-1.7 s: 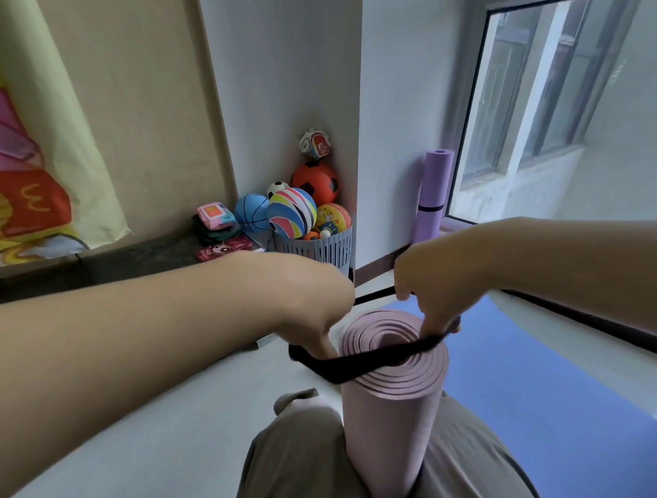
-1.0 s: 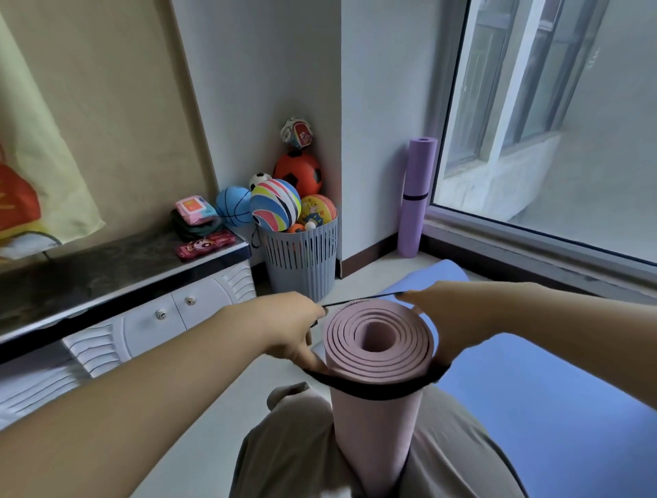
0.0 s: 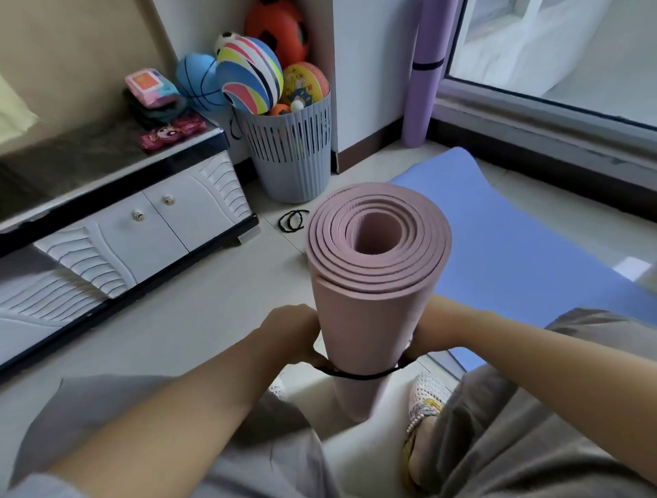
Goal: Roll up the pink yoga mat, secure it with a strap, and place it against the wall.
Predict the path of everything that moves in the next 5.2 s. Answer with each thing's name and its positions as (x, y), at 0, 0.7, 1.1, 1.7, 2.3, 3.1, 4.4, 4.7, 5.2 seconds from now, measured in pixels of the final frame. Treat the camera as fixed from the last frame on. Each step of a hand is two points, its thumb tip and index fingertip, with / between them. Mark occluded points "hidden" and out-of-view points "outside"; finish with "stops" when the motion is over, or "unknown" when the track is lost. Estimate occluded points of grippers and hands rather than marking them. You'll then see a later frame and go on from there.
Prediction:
pink yoga mat: (372, 320) (366, 308) (370, 310) (353, 302) (356, 290) (366, 298) (431, 81) (427, 74) (413, 61)
black elastic strap: (364, 376) (362, 364) (364, 361) (355, 353) (355, 339) (361, 343) hidden hidden (403, 92)
left hand: (336, 371)/(324, 337) (327, 341)/(321, 315) (317, 362)/(330, 340) (289, 177)/(304, 167) (332, 180)/(343, 178) (357, 185)/(365, 183) (450, 14)/(391, 6) (423, 23)/(394, 15) outside
right hand: (392, 362)/(386, 332) (392, 349)/(388, 308) (390, 350)/(393, 296) (378, 342)/(377, 284) (396, 323)/(393, 271) (407, 349)/(382, 338) (446, 103)/(457, 46) (434, 70)/(438, 29) (422, 32)/outside

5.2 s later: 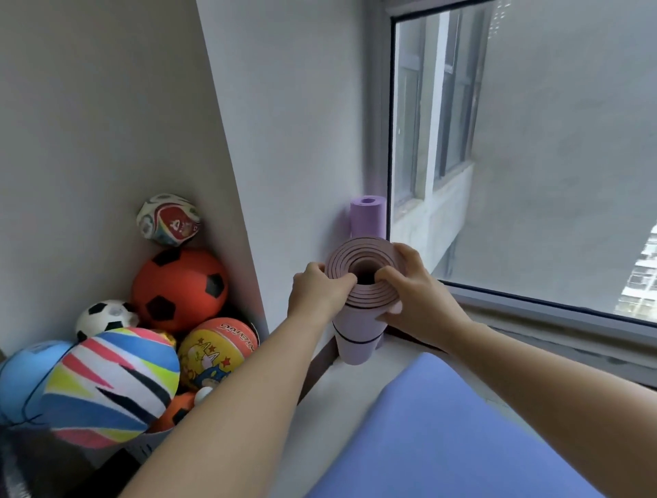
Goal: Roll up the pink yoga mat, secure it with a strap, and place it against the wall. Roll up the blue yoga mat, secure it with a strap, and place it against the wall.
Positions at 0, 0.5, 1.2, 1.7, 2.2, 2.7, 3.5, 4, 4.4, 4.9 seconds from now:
pink yoga mat: (362, 306) (353, 270) (354, 254) (352, 256) (360, 311) stops
black elastic strap: (358, 341) (353, 315) (352, 292) stops
blue yoga mat: (441, 447) (441, 447) (441, 447) (441, 447) (441, 447) (441, 447) outside hidden hidden hidden
left hand: (353, 273)/(328, 265) (340, 245)/(330, 234) (342, 223)/(335, 211) (334, 232)/(324, 221) (311, 402)/(313, 398) outside outside outside unknown
right hand: (380, 319)/(375, 278) (358, 265)/(358, 241) (349, 232)/(351, 212) (355, 230)/(357, 202) (372, 410)/(372, 395) outside outside/(433, 497) outside unknown

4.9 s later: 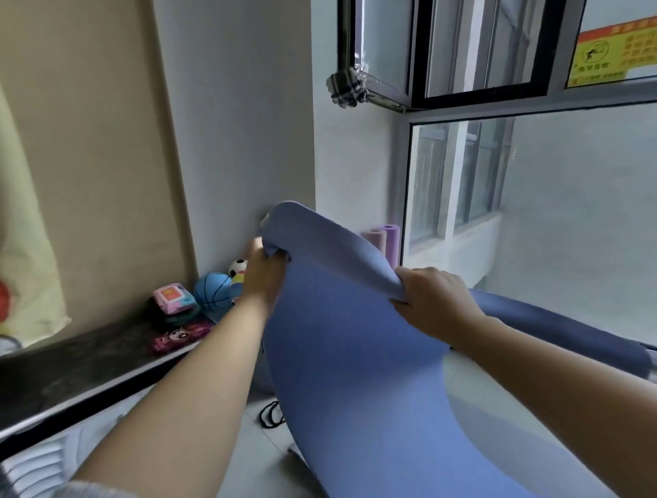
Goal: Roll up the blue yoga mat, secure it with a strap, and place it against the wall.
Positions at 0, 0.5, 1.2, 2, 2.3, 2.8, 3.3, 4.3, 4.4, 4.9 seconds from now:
blue yoga mat: (375, 390) (370, 412) (447, 492) (422, 480) (409, 461) outside outside outside outside outside
left hand: (291, 248)/(288, 243) (307, 283)/(318, 239) (354, 442)/(349, 396) (356, 497)/(376, 471) (349, 476)/(354, 450) outside outside outside outside outside
right hand: (396, 288)/(401, 284) (390, 335)/(398, 327) (427, 459)/(436, 438) outside/(455, 477) outside/(449, 466) outside outside outside outside outside

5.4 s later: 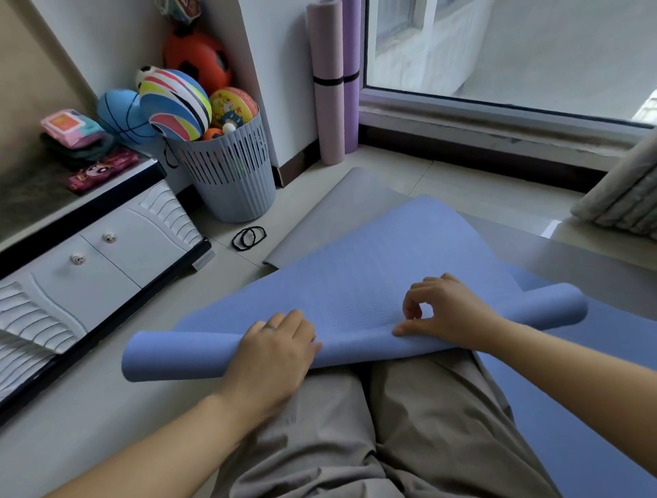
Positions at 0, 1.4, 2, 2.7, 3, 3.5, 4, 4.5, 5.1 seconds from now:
blue yoga mat: (375, 303) (380, 330) (391, 329) (385, 308) (382, 306) (381, 296) (379, 284) (394, 332) (396, 315)
left hand: (318, 342)/(301, 343) (327, 385)/(333, 363) (326, 368)/(319, 362) (331, 343)/(326, 325) (334, 337)/(330, 323) (335, 340)/(333, 300) (317, 341)/(319, 289) (332, 429)/(340, 350) (353, 378)/(346, 334)
right hand: (389, 331)/(414, 321) (423, 386)/(427, 368) (406, 365)/(420, 355) (396, 340)/(414, 330) (396, 346)/(397, 316) (398, 332)/(391, 299) (387, 309)/(388, 275) (397, 404)/(392, 353) (389, 376)/(383, 327)

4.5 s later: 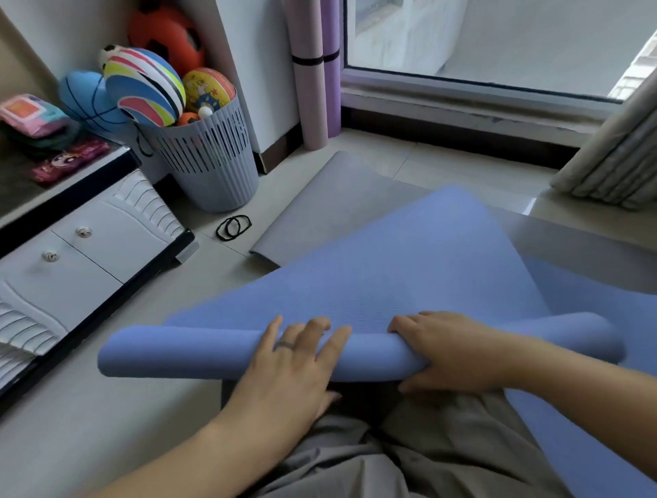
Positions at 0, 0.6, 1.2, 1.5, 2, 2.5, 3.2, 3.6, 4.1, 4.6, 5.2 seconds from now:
blue yoga mat: (385, 313) (386, 296) (377, 292) (376, 291) (374, 283) (371, 271) (385, 328) (384, 315) (385, 303) (382, 298) (399, 320)
left hand: (327, 412)/(332, 334) (346, 360)/(337, 318) (310, 360)/(327, 296) (338, 344)/(332, 307) (336, 296)/(337, 296) (296, 308)/(307, 254) (330, 375)/(350, 338) (306, 384)/(328, 321) (331, 328)/(335, 290) (298, 348)/(307, 307) (341, 384)/(334, 343)
right hand: (391, 383)/(384, 334) (381, 356)/(374, 309) (383, 336)/(378, 301) (396, 345)/(389, 316) (388, 312)/(385, 282) (383, 283)/(391, 257) (407, 413)/(400, 338) (393, 369)/(391, 321) (404, 355)/(411, 319) (395, 331)/(394, 292) (442, 384)/(414, 329)

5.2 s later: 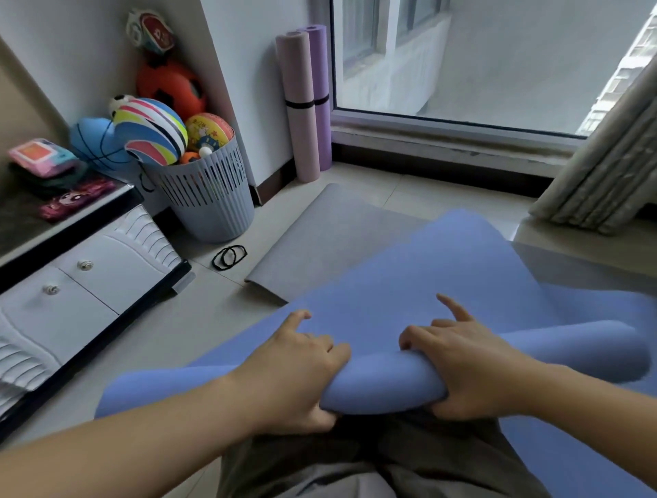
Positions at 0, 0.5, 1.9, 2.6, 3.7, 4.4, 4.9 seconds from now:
blue yoga mat: (385, 344) (387, 351) (381, 326) (385, 362) (384, 336) (383, 327) (377, 240)
left hand: (333, 405)/(326, 367) (348, 391)/(341, 345) (317, 385)/(335, 328) (337, 400)/(348, 353) (318, 382)/(324, 332) (343, 346)/(334, 318) (310, 253)/(326, 201)
right hand: (426, 403)/(399, 352) (405, 400)/(405, 354) (394, 361)/(400, 330) (393, 395)/(397, 348) (391, 377)/(392, 325) (406, 366)/(405, 325) (386, 239)/(381, 207)

